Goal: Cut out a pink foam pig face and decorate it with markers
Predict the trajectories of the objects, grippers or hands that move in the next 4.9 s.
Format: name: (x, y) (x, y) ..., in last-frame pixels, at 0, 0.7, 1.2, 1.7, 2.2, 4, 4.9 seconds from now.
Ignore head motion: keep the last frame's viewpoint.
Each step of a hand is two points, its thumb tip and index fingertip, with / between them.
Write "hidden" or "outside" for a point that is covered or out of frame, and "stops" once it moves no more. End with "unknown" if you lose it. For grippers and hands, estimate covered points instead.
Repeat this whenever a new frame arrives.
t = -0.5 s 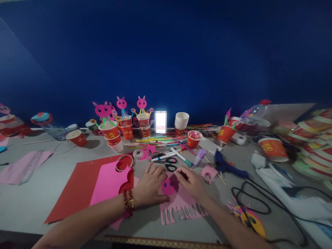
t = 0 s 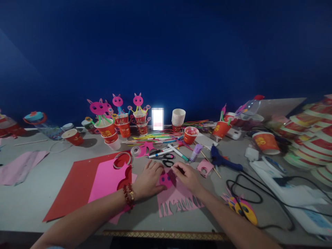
left hand: (166, 187)/(165, 175) (162, 174)/(162, 167) (153, 152)/(153, 152) (151, 150)/(150, 152) (147, 143)/(148, 145) (155, 138)/(154, 133) (168, 173)/(166, 174)

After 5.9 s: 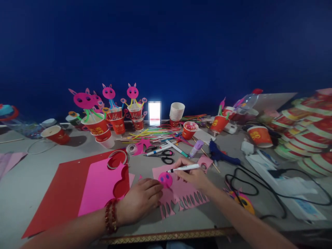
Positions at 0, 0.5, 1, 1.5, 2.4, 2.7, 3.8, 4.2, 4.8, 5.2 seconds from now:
white marker with black tip: (184, 168) (179, 177) (178, 178) (177, 178) (177, 177) (177, 177) (180, 176) (176, 177) stops
right hand: (175, 170)/(176, 171) (170, 176)/(174, 181) stops

